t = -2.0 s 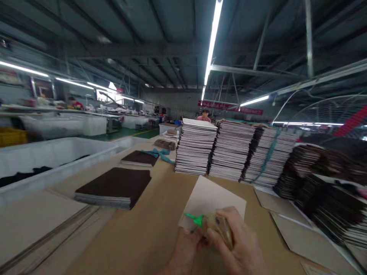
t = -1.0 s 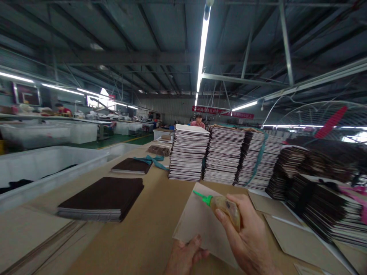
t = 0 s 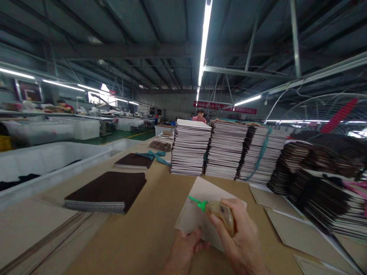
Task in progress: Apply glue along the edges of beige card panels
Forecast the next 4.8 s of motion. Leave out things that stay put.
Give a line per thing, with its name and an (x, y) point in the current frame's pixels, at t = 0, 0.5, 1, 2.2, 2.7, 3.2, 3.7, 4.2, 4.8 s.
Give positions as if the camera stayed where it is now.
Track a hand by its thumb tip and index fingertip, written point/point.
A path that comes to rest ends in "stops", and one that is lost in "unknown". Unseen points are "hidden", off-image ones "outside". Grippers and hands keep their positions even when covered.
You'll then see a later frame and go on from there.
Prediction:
glue bottle with green nozzle: (220, 214) (215, 225) (237, 202) (268, 223) (287, 234) (292, 239) (291, 250) (287, 243) (289, 257)
left hand: (202, 224)/(200, 211) (202, 224)/(201, 211) (204, 226)/(199, 214) (207, 227)/(202, 224) (209, 227)/(205, 227) (210, 226)/(206, 227) (208, 226)/(200, 220) (204, 224)/(200, 221) (202, 222)/(196, 220)
right hand: (217, 216)/(220, 205) (213, 225)/(216, 214) (234, 202)/(239, 191) (263, 222)/(267, 216) (282, 235)/(286, 228) (287, 237)/(291, 232) (286, 247)/(289, 240) (284, 246)/(286, 239) (285, 254)/(289, 246)

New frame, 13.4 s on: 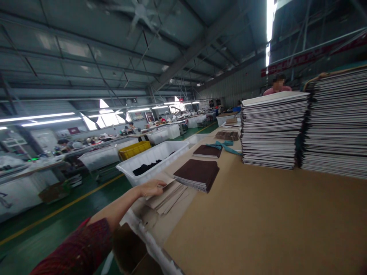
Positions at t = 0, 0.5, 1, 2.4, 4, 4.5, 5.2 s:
beige card panel: (157, 188) (151, 171) outside (329, 215) (354, 232) (354, 233) (360, 235)
left hand: (167, 191)/(168, 188) (155, 164)/(161, 162) (260, 265)/outside (318, 235)/(310, 226) (354, 262)/(349, 249) (354, 260)/(357, 253) (357, 265)/(364, 264)

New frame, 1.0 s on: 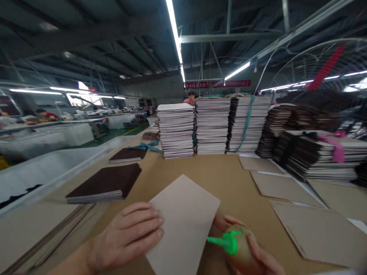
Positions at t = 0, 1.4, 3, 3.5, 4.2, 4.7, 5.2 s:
glue bottle with green nozzle: (243, 251) (227, 219) (197, 204) (199, 204) (197, 206) (206, 188) (201, 196)
beige card panel: (181, 225) (196, 179) (199, 183) (199, 183) (201, 183) stops
left hand: (148, 235)/(161, 235) (192, 193)/(190, 190) (197, 198)/(199, 193) (197, 197)/(200, 193) (198, 198)/(202, 196) (197, 198)/(201, 193) (198, 198)/(203, 196)
right hand: (249, 236)/(229, 218) (222, 212)/(224, 201) (195, 204)/(196, 197) (196, 203)/(198, 196) (196, 204)/(197, 197) (203, 191)/(206, 182) (200, 196)/(202, 187)

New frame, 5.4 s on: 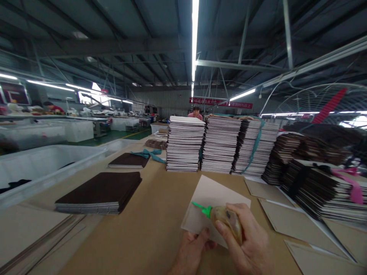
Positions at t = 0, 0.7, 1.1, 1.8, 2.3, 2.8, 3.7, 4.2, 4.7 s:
glue bottle with green nozzle: (225, 221) (225, 223) (241, 201) (240, 202) (242, 200) (257, 208) (282, 220) (292, 225) (282, 223)
right hand: (222, 225)/(224, 213) (223, 223)/(225, 211) (237, 200)/(243, 191) (235, 202)/(239, 192) (242, 200)/(246, 190) (251, 207)/(255, 198) (279, 219)/(283, 216) (285, 220)/(290, 219) (279, 220)/(282, 216)

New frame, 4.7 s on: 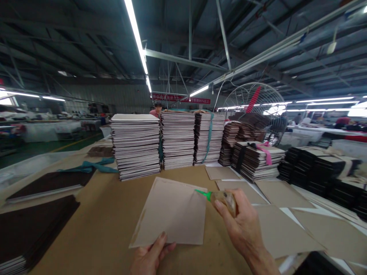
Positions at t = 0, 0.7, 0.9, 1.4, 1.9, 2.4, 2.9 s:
glue bottle with green nozzle: (223, 202) (233, 211) (234, 207) (238, 212) (231, 231) (232, 238) (231, 235)
left hand: (167, 230)/(167, 228) (164, 230)/(162, 228) (164, 231)/(160, 230) stops
right hand: (220, 200)/(224, 196) (229, 210)/(233, 204) (230, 208)/(234, 202) (235, 211)/(238, 204) (228, 231)/(230, 222) (227, 237)/(229, 227) (228, 242)/(229, 231)

